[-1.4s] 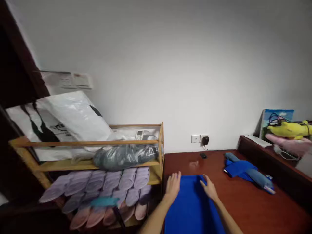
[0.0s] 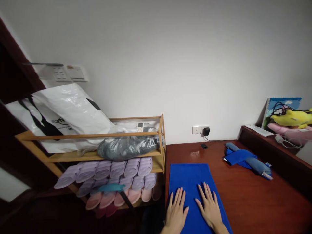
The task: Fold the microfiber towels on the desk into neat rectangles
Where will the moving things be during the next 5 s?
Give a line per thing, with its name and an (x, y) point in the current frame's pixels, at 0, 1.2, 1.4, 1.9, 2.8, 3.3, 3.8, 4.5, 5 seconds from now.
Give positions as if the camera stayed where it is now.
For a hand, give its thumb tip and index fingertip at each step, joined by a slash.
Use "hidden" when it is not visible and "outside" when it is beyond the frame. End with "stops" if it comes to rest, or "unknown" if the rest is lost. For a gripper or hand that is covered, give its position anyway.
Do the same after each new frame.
royal blue microfiber towel: (194, 194) (185, 166) (185, 164) stops
royal blue microfiber towel: (239, 157) (239, 157) (239, 157) (239, 157) (239, 155) (234, 174) (226, 208) (221, 222) outside
left hand: (186, 210)/(186, 194) (181, 188)/(179, 176) (181, 186)/(179, 174) (180, 181)/(178, 171) (179, 185)/(177, 174) (180, 185)/(177, 174) (203, 208)/(206, 200) (214, 225)/(215, 230) (193, 228)/(194, 218)

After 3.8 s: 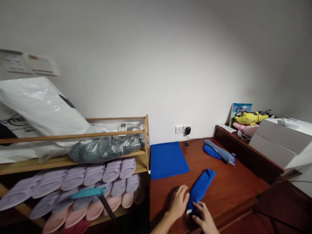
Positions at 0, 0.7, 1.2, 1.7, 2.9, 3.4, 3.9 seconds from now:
royal blue microfiber towel: (201, 187) (197, 199) (184, 213) (181, 205) (183, 207) (185, 206) (197, 206)
left hand: (184, 192)/(187, 187) (192, 204)/(193, 209) (175, 211)/(176, 204) (177, 212)/(174, 198) (173, 216)/(175, 201) (170, 215)/(174, 209) (166, 217)/(169, 204)
right hand: (194, 215)/(192, 203) (194, 195)/(196, 197) (186, 213)/(184, 207) (186, 217)/(182, 203) (206, 199)/(206, 190) (186, 205)/(187, 193) (235, 191)/(237, 187)

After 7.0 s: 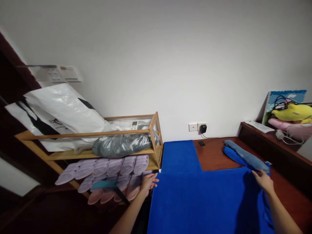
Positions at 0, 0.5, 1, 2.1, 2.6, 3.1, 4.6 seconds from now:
royal blue microfiber towel: (207, 201) (208, 200) (211, 207) (216, 203) (215, 202) (224, 216) (204, 217)
left hand: (158, 172)/(157, 174) (169, 214)/(170, 198) (165, 194)/(165, 182) (200, 170)/(200, 169) (210, 169)/(208, 165) (204, 164)/(203, 164) (158, 178)/(157, 174)
right hand: (257, 170)/(258, 171) (245, 212)/(240, 197) unknown

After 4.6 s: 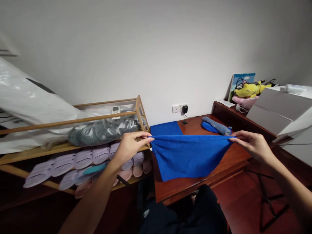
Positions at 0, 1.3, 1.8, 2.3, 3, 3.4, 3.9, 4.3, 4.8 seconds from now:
royal blue microfiber towel: (166, 129) (166, 129) (166, 129) (166, 129) (166, 129) (166, 129) (166, 129) (166, 129) (170, 137)
royal blue microfiber towel: (189, 153) (188, 160) (179, 178) (181, 176) (177, 167) (176, 167) (174, 166) (173, 169) (176, 176)
left hand: (154, 138)/(152, 138) (143, 148)/(138, 150) (115, 174)/(116, 174) (137, 167)/(132, 172) (155, 141)/(155, 143) (157, 140)/(155, 141) (167, 151)/(165, 144) (168, 154)/(166, 147) (169, 167)/(168, 158)
right hand: (231, 141)/(231, 138) (246, 153)/(243, 150) (250, 160)/(248, 160) (229, 152)/(230, 154) (192, 134)/(192, 137) (188, 136)/(188, 137) (178, 148)/(180, 142) (181, 151)/(182, 144) (185, 163)/(186, 155)

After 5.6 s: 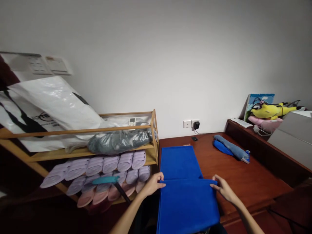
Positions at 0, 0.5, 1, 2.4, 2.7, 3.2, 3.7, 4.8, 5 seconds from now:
royal blue microfiber towel: (188, 204) (191, 202) (192, 186) (180, 169) (180, 170) (182, 181) (181, 175) (184, 188) (183, 176)
left hand: (165, 184)/(163, 181) (154, 178)/(155, 178) (146, 170)/(147, 172) (166, 146)/(165, 145) (170, 157)/(168, 150) (173, 175)/(173, 165) (171, 165)/(169, 157) (177, 225)/(178, 207) (178, 204)/(178, 189)
right hand: (211, 183)/(213, 183) (231, 181)/(232, 183) (234, 172)/(234, 169) (192, 146)/(192, 143) (187, 156)/(189, 150) (186, 170)/(187, 162) (187, 160)/(189, 154) (198, 219)/(198, 200) (197, 199)/(195, 185)

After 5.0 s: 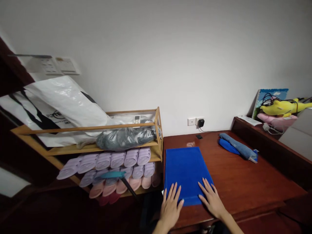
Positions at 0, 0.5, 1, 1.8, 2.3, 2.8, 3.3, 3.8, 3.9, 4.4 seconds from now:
royal blue microfiber towel: (187, 174) (184, 165) (179, 152) stops
light gray-blue microfiber towel: (239, 146) (239, 146) (239, 146) (238, 143) (227, 164) (217, 178) (200, 196) (192, 194) (191, 193) (196, 194)
left hand: (181, 201)/(181, 187) (181, 195)/(179, 182) (176, 173)/(175, 164) (176, 171)/(174, 163) (177, 171)/(175, 163) (199, 202)/(202, 184) (178, 211)/(186, 193) (176, 200)/(177, 189) (175, 201)/(177, 186) (181, 212)/(190, 203)
right hand: (200, 198)/(199, 183) (194, 188)/(196, 178) (191, 168)/(191, 161) (245, 150)/(245, 149) (218, 177)/(218, 176) (211, 187)/(211, 179) (224, 202)/(216, 188) (214, 178)/(211, 171) (213, 180)/(209, 170) (214, 204)/(200, 181)

